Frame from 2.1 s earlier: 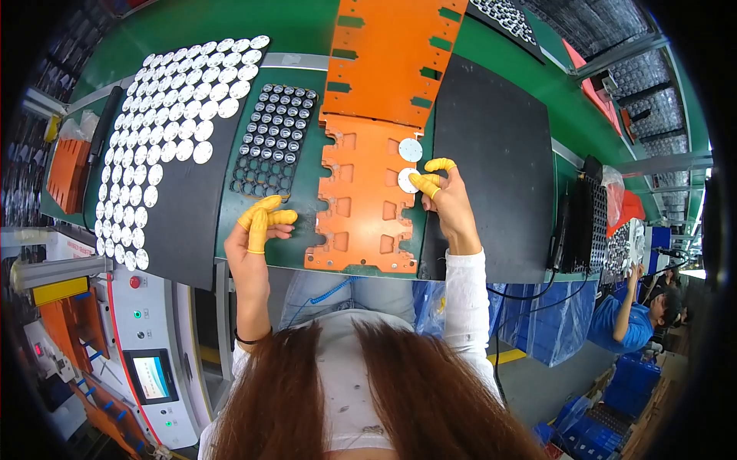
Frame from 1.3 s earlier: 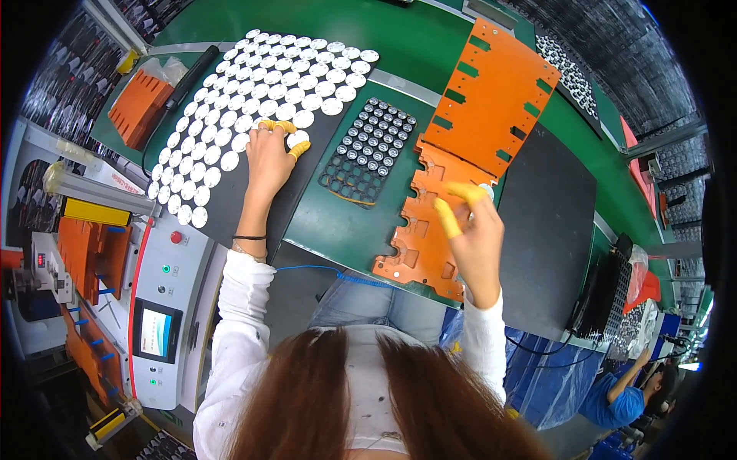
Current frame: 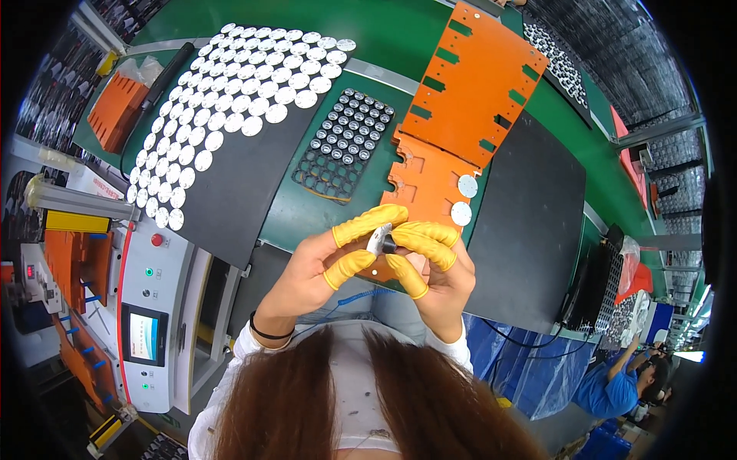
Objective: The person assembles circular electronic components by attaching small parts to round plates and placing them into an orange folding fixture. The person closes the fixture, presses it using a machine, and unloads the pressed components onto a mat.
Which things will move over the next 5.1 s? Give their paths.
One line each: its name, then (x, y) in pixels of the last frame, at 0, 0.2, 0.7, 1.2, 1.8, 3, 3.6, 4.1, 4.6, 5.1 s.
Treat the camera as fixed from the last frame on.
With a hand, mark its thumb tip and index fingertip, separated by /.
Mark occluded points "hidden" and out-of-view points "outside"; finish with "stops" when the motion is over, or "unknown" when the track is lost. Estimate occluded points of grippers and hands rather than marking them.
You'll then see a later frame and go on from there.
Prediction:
white round plate: (378, 239) (386, 248) (398, 247) (413, 250) (430, 244) (451, 235) stops
white round plate: (275, 113) (275, 113) (275, 113) (275, 113) (275, 113) (275, 113) (277, 117) (290, 129) (345, 197) (394, 245)
small black cylindrical part: (389, 244) (395, 249) (405, 250) (419, 251) (435, 244) hidden hidden hidden hidden hidden
small black cylindrical part: hidden hidden hidden hidden hidden hidden hidden hidden (365, 213) (400, 259)
left hand: (371, 256)/(390, 210) (384, 267)/(398, 217) (395, 271)/(404, 214) (411, 270)/(420, 219) (428, 261)/(433, 222) (349, 210)/(345, 176) (275, 123)/(268, 104) (283, 131)/(283, 111) (331, 206)/(331, 173) (386, 263)/(401, 225)
right hand: (391, 258)/(400, 236) (394, 264)/(407, 241) (405, 265)/(419, 241) (419, 265)/(432, 243) (437, 263)/(448, 243) (458, 232)/(472, 224) (442, 224)/(460, 209) (348, 165)/(350, 152) (370, 223)/(377, 197) (405, 272)/(413, 250)

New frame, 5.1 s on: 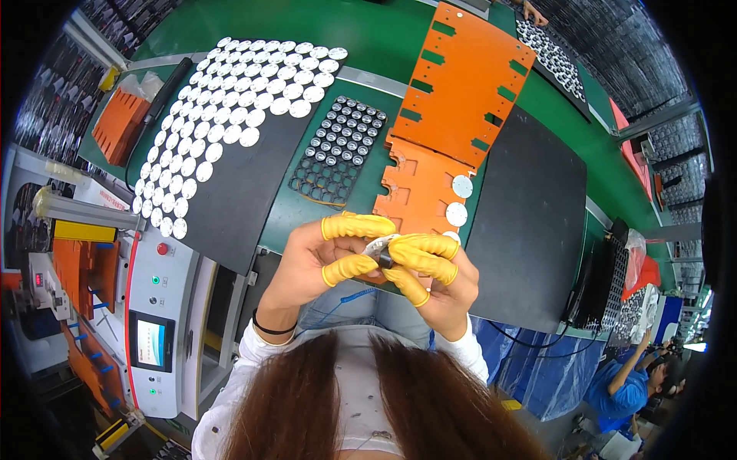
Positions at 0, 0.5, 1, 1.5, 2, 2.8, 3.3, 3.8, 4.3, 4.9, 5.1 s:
white round plate: (381, 245) (404, 234) (409, 237) (408, 243) (410, 247) (401, 241) (452, 271) (440, 268) (440, 274) stops
small black cylindrical part: (385, 258) (408, 244) (415, 246) (416, 252) (421, 250) (412, 238) hidden hidden hidden hidden hidden
left hand: (370, 261)/(384, 224) (391, 246)/(384, 225) (396, 258)/(400, 228) (398, 268)/(395, 243) (406, 270)/(401, 248) (404, 246)/(403, 216) (384, 231)/(387, 221) (329, 205)/(333, 200) (276, 142)/(259, 119) (254, 140)/(237, 131) (250, 138)/(238, 127)
right hand: (391, 270)/(397, 248) (399, 255)/(422, 238) (407, 260)/(432, 244) (409, 265)/(431, 248) (424, 262)/(438, 244) (416, 258)/(426, 235) (458, 272)/(457, 267) (448, 265)/(444, 272) (449, 275)/(459, 271) (367, 184)/(371, 166) (333, 171)/(335, 156)

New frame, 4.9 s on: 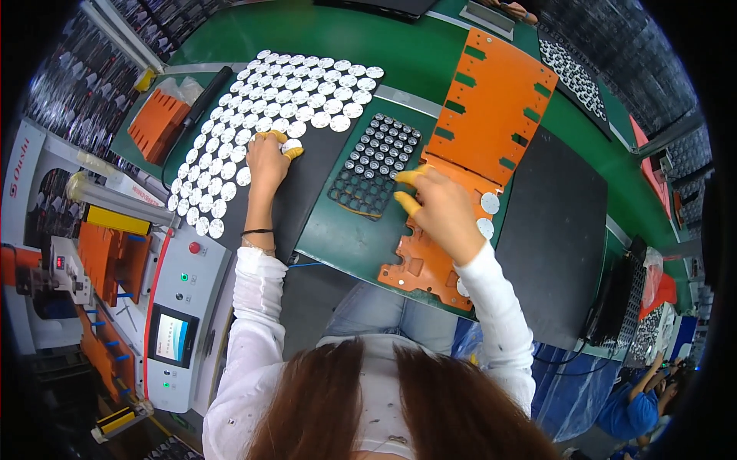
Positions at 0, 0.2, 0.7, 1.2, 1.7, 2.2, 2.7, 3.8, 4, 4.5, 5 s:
white round plate: (291, 146) (291, 143) (341, 197) (407, 252) (434, 255) (445, 253) (448, 257) (435, 224) (423, 178) stops
small black cylindrical part: hidden hidden (359, 214) (414, 253) (441, 257) (451, 254) (456, 258) hidden hidden hidden hidden
left hand: (297, 149)/(280, 139) (294, 147)/(282, 136) (330, 193)/(342, 176) (400, 267)/(412, 223) (432, 271)/(440, 232) (441, 267)/(449, 233) (449, 261)/(455, 238) (438, 222)/(437, 217) (425, 177)/(415, 177) (426, 174)/(424, 175) (409, 147)/(396, 144)
right hand: (405, 194)/(408, 178) (373, 182)/(375, 168) (364, 226)/(367, 203) (418, 266)/(423, 247) (445, 270)/(452, 255) (455, 268)/(462, 255) (459, 269)/(466, 255) (480, 256)/(483, 236) (498, 257)/(502, 240) (508, 252)/(510, 237) (506, 257)/(507, 243)

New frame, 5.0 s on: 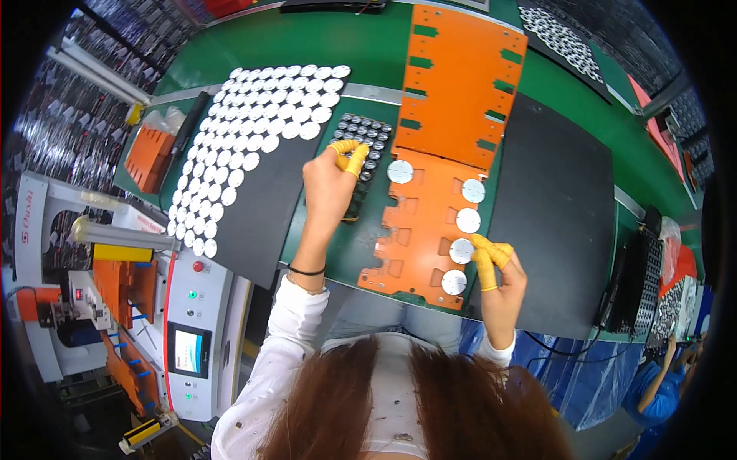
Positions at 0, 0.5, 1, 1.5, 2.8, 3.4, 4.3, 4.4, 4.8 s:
white round plate: (309, 130) (303, 132) (293, 150) (310, 203) (407, 268) (405, 271) (407, 267) (406, 263) (383, 211)
small black cylindrical part: hidden hidden hidden (386, 172) (413, 268) (411, 270) (407, 260) (406, 257) hidden
left hand: (361, 150)/(350, 149) (301, 134)/(293, 124) (287, 152)/(282, 137) (296, 210)/(293, 187) (395, 284)/(399, 246) (396, 291)/(401, 254) (394, 265)/(400, 249) (397, 263)/(402, 249) (380, 210)/(380, 212)
right hand: (480, 256)/(479, 240) (444, 249)/(442, 229) (362, 178)/(359, 169) (394, 182)/(392, 164) (414, 280)/(423, 257) (413, 283)/(423, 260) (410, 274)/(415, 254) (412, 271)/(416, 250) (447, 257)/(449, 237)

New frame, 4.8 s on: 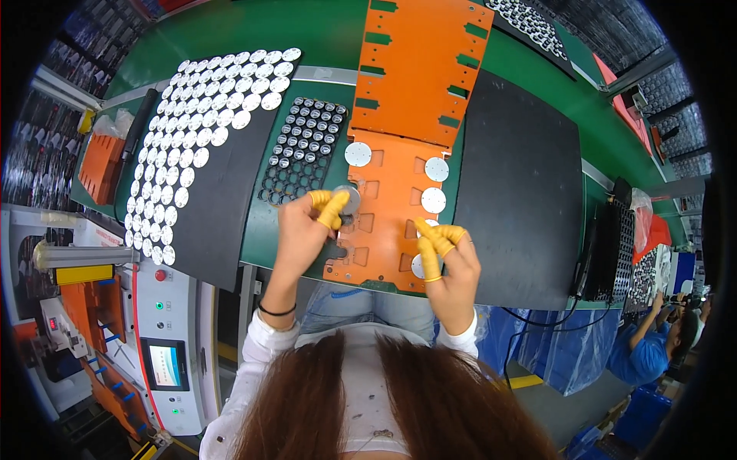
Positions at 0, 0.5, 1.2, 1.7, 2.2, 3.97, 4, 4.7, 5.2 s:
white round plate: (346, 200) (350, 186) stops
white round plate: (241, 120) (241, 120) (241, 120) (241, 120) (237, 125) (305, 244) (311, 250) (380, 292) (382, 276)
small black cylindrical part: hidden hidden hidden hidden hidden (320, 255) (326, 258) (386, 301) (384, 276)
left hand: (342, 199)/(342, 202) (349, 184)/(341, 194) (351, 187)/(339, 194) (229, 172)/(218, 164) (238, 127)/(227, 115) (288, 255)/(286, 218) (296, 261)/(294, 223) (373, 320)/(381, 267) (363, 276)/(384, 252)
right hand: (420, 246)/(421, 225) (439, 243)/(440, 224) (380, 184)/(373, 169) (376, 191)/(359, 174) (382, 219)/(361, 195) (325, 264)/(318, 234) (331, 267)/(326, 238) (388, 309)/(388, 291) (383, 295)/(390, 270)

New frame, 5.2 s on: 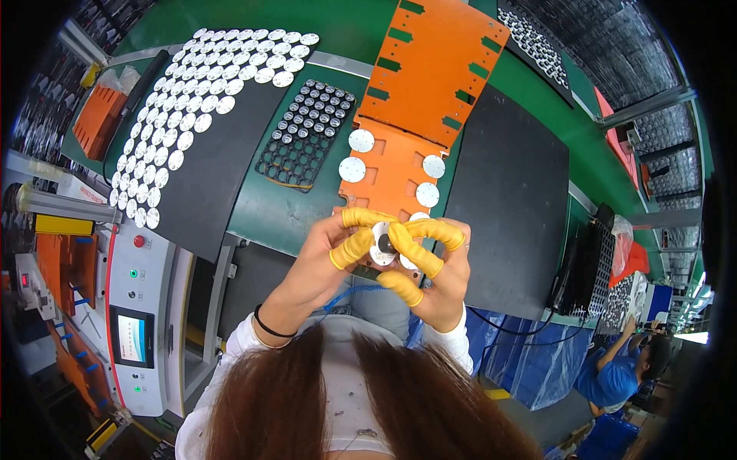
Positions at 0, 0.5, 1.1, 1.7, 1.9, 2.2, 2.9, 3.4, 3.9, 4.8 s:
white round plate: (382, 244) (376, 246) (334, 201) stops
white round plate: (226, 105) (226, 105) (226, 105) (226, 105) (226, 105) (226, 105) (221, 106) (232, 113) (311, 203) (331, 225)
small black cylindrical part: hidden hidden hidden hidden hidden hidden (312, 144) (328, 216) (317, 214) (335, 222)
left hand: (367, 238)/(386, 221) (362, 248)/(369, 230) (333, 201)/(328, 202) (341, 194)/(330, 201) (326, 199)/(315, 199) (216, 198)/(211, 187) (219, 108)/(209, 97) (231, 116)/(230, 101) (299, 209)/(299, 171) (325, 249)/(320, 194)
right hand: (382, 263)/(395, 234) (379, 249)/(383, 224) (402, 243)/(399, 225) (397, 210)/(393, 192) (340, 171)/(337, 147) (280, 142)/(276, 128) (322, 157)/(324, 137) (337, 229)/(339, 210) (322, 232)/(332, 204) (339, 239)/(346, 217)

